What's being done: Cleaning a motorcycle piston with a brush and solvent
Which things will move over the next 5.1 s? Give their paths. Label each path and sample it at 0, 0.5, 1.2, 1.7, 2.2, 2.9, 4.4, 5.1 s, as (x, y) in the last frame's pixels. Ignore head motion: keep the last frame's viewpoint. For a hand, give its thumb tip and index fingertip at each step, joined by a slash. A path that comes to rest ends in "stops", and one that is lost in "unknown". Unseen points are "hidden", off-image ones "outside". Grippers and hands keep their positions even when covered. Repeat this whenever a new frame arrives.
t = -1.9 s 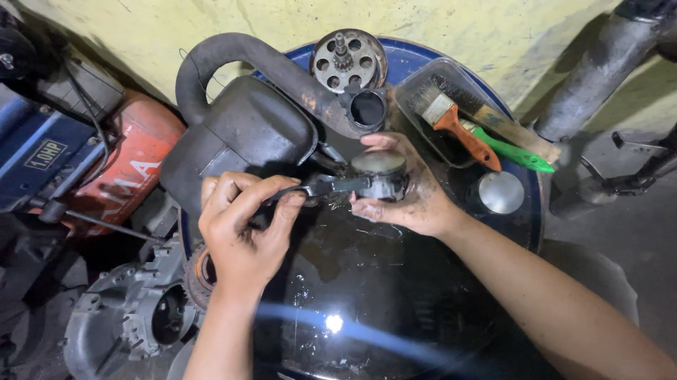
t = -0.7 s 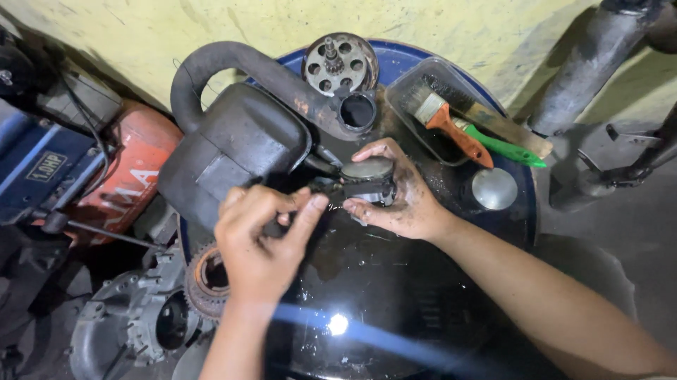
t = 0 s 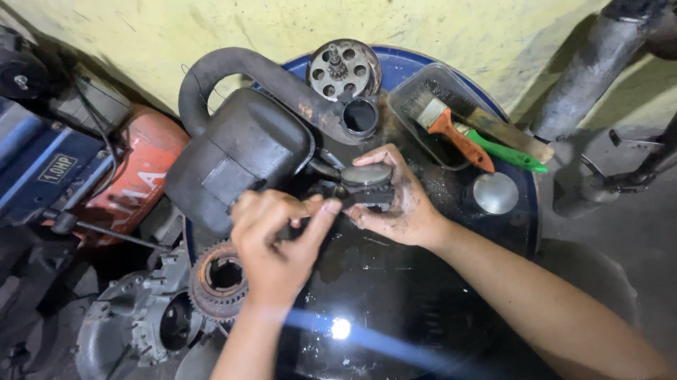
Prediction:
small black scrub brush: (338, 196) (309, 194) (317, 194) (338, 193) (312, 193) (309, 193) (323, 195) (318, 195)
left hand: (332, 199)/(314, 222) (299, 190)/(287, 202) (305, 190)/(290, 204) (326, 198)/(315, 221) (298, 192)/(284, 214) stops
right hand: (354, 206)/(365, 158) (349, 204)/(358, 159) (339, 207)/(355, 169) stops

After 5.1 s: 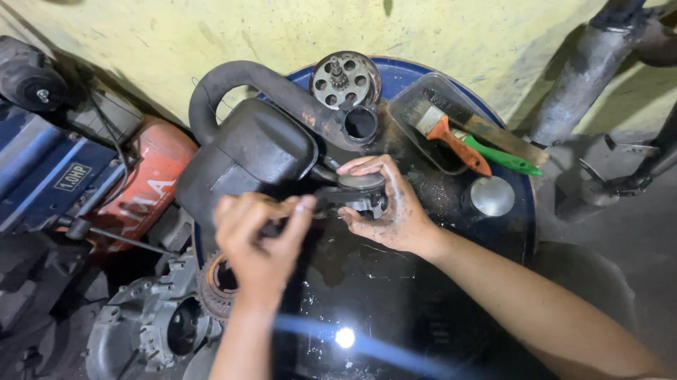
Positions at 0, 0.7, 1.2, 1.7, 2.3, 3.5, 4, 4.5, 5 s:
small black scrub brush: (320, 199) (315, 199) (339, 200) (305, 197) (343, 201) (340, 198) (316, 199) (331, 198) (337, 197)
left hand: (303, 197)/(292, 221) (298, 195)/(287, 216) (326, 202)/(313, 217) (296, 194)/(281, 212) (336, 202)/(322, 220) (329, 200)/(312, 220) (305, 195)/(290, 216) (318, 198)/(306, 220) (322, 193)/(309, 215)

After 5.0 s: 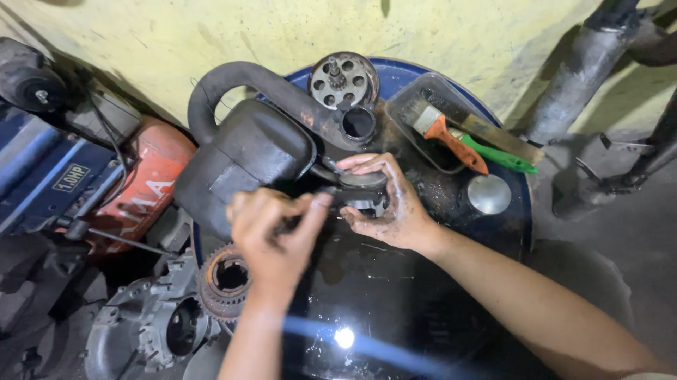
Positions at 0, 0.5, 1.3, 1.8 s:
small black scrub brush: (335, 196) (313, 198) (330, 195) (314, 195)
left hand: (321, 192)/(308, 214) (304, 193)/(291, 211) (320, 193)/(303, 214) (302, 193)/(286, 211)
right hand: (337, 208)/(356, 175) (339, 213)/(357, 178) (343, 211)/(362, 170) (356, 213)/(353, 180)

